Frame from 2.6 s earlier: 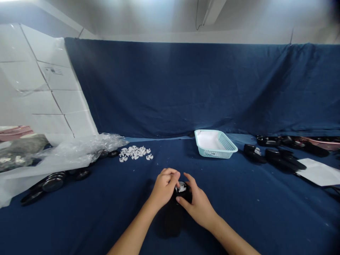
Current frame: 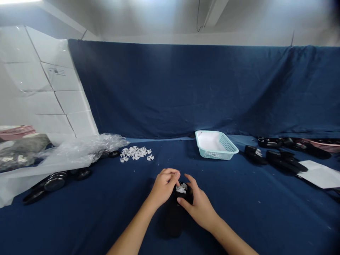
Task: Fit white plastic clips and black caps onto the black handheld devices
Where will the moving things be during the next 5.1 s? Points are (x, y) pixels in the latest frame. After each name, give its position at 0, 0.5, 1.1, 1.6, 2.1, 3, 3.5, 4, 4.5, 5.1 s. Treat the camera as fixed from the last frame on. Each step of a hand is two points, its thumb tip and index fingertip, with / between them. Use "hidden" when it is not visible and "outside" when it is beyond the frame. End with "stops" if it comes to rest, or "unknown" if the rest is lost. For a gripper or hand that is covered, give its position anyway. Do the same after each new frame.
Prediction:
black handheld device: (176, 210) (176, 210) (176, 210) (176, 210) (175, 210) (176, 211) (176, 210) (185, 194) stops
left hand: (179, 173)/(181, 187) (183, 177)/(185, 187) (181, 174)/(182, 189) (178, 171)/(180, 187) (180, 172)/(185, 185) (180, 173)/(184, 191) (175, 170)/(180, 175) (189, 191)/(187, 172) (193, 190)/(188, 173) (192, 188)/(186, 173)
right hand: (182, 200)/(185, 175) (182, 199)/(185, 175) (182, 199)/(185, 175) (182, 200)/(185, 175) (182, 199)/(185, 175) (182, 200)/(185, 176) (182, 200)/(185, 175) (193, 188)/(194, 171) (193, 188)/(193, 175) (192, 188)/(192, 174)

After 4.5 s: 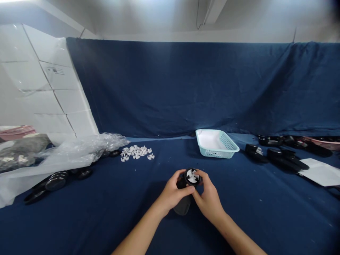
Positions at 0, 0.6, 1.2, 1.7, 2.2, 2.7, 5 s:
black handheld device: (186, 193) (186, 192) (184, 186) (184, 185) (189, 183) (169, 179) (164, 178)
left hand: (194, 189)/(189, 172) (193, 187)/(187, 171) (192, 185)/(184, 165) (187, 178)/(180, 163) (179, 170)/(185, 172) (164, 166)/(172, 170) (159, 163)/(171, 164)
right hand: (194, 186)/(194, 173) (193, 186)/(193, 173) (193, 182)/(194, 170) (190, 180)/(178, 186) (191, 178)/(182, 188) (191, 180)/(188, 185) (166, 160)/(164, 154)

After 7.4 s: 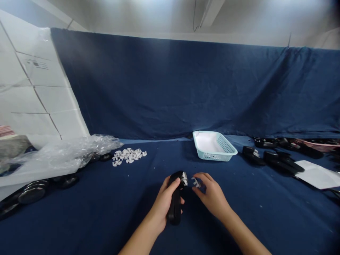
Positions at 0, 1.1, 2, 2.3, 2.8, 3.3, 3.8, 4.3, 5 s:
black handheld device: (176, 198) (172, 196) stops
round white plastic clip: (196, 183) (188, 196) (184, 192) (180, 192) stops
left hand: (179, 178)/(180, 177) (174, 176)/(174, 176) (172, 174)/(173, 175) (172, 174)/(173, 175) (172, 174)/(173, 175) (172, 174)/(173, 175) (173, 175)/(174, 176) (174, 176)/(175, 177) (175, 176)/(175, 177)
right hand: (197, 188)/(192, 178) (191, 197)/(186, 189) (192, 192)/(185, 177) (188, 189)/(183, 187) (192, 195)/(179, 192) (193, 198)/(178, 193) (194, 200)/(178, 193) (189, 200)/(178, 193) (188, 200)/(177, 194)

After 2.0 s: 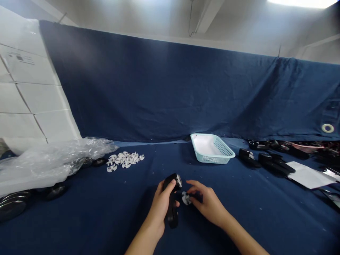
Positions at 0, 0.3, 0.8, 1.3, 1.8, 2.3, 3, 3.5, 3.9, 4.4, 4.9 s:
black handheld device: (173, 200) (173, 201) (173, 200) (173, 200) (173, 201) (174, 202) (174, 202) (174, 202) (174, 201) (168, 194) (167, 194)
left hand: (174, 179)/(174, 180) (175, 180)/(175, 180) (175, 179)/(175, 180) (175, 179)/(175, 180) (175, 180)/(175, 181) (177, 182)/(176, 182) (178, 182)/(177, 182) (177, 181)/(176, 182) (176, 181)/(176, 182) (167, 176)/(171, 180) (165, 177)/(170, 182)
right hand: (194, 198)/(187, 182) (190, 195)/(185, 193) (195, 201)/(181, 199) (196, 203)/(180, 199) (196, 206)/(180, 199) (192, 206)/(180, 200) (191, 206)/(179, 200) (190, 204)/(180, 201) (188, 201)/(180, 201) stops

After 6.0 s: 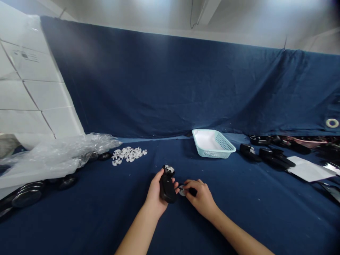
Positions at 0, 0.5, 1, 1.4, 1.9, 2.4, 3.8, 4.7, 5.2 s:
round white plastic clip: (183, 191) (182, 191) (183, 190) (183, 190) (183, 190) (183, 191) (183, 190) (193, 179) (191, 180)
right hand: (187, 191)/(183, 190) (187, 190)/(183, 190) (190, 192)/(182, 189) (191, 195)/(182, 191) (190, 193)/(182, 188) (191, 195)/(181, 191) (187, 195)/(181, 190) (198, 177)/(193, 178) (196, 179)/(193, 178)

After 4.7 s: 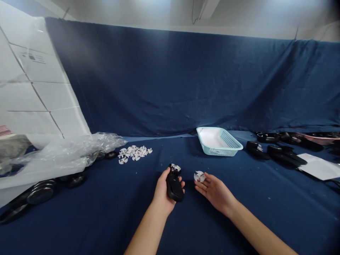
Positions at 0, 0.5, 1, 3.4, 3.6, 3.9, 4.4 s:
black handheld device: (175, 183) (175, 184) (175, 184) hidden (179, 199) (185, 190) (197, 204)
round white plastic clip: (199, 176) (197, 177) (196, 182) (154, 159) stops
round black cap: (111, 155) (111, 155) (111, 155) hidden (110, 166) (203, 155) (204, 180)
right hand: (205, 174)/(200, 176) (204, 176)/(199, 176) (200, 180)/(195, 177) (100, 173)/(104, 170) (108, 171)/(114, 169) (199, 155)/(199, 146) (207, 184)/(207, 174)

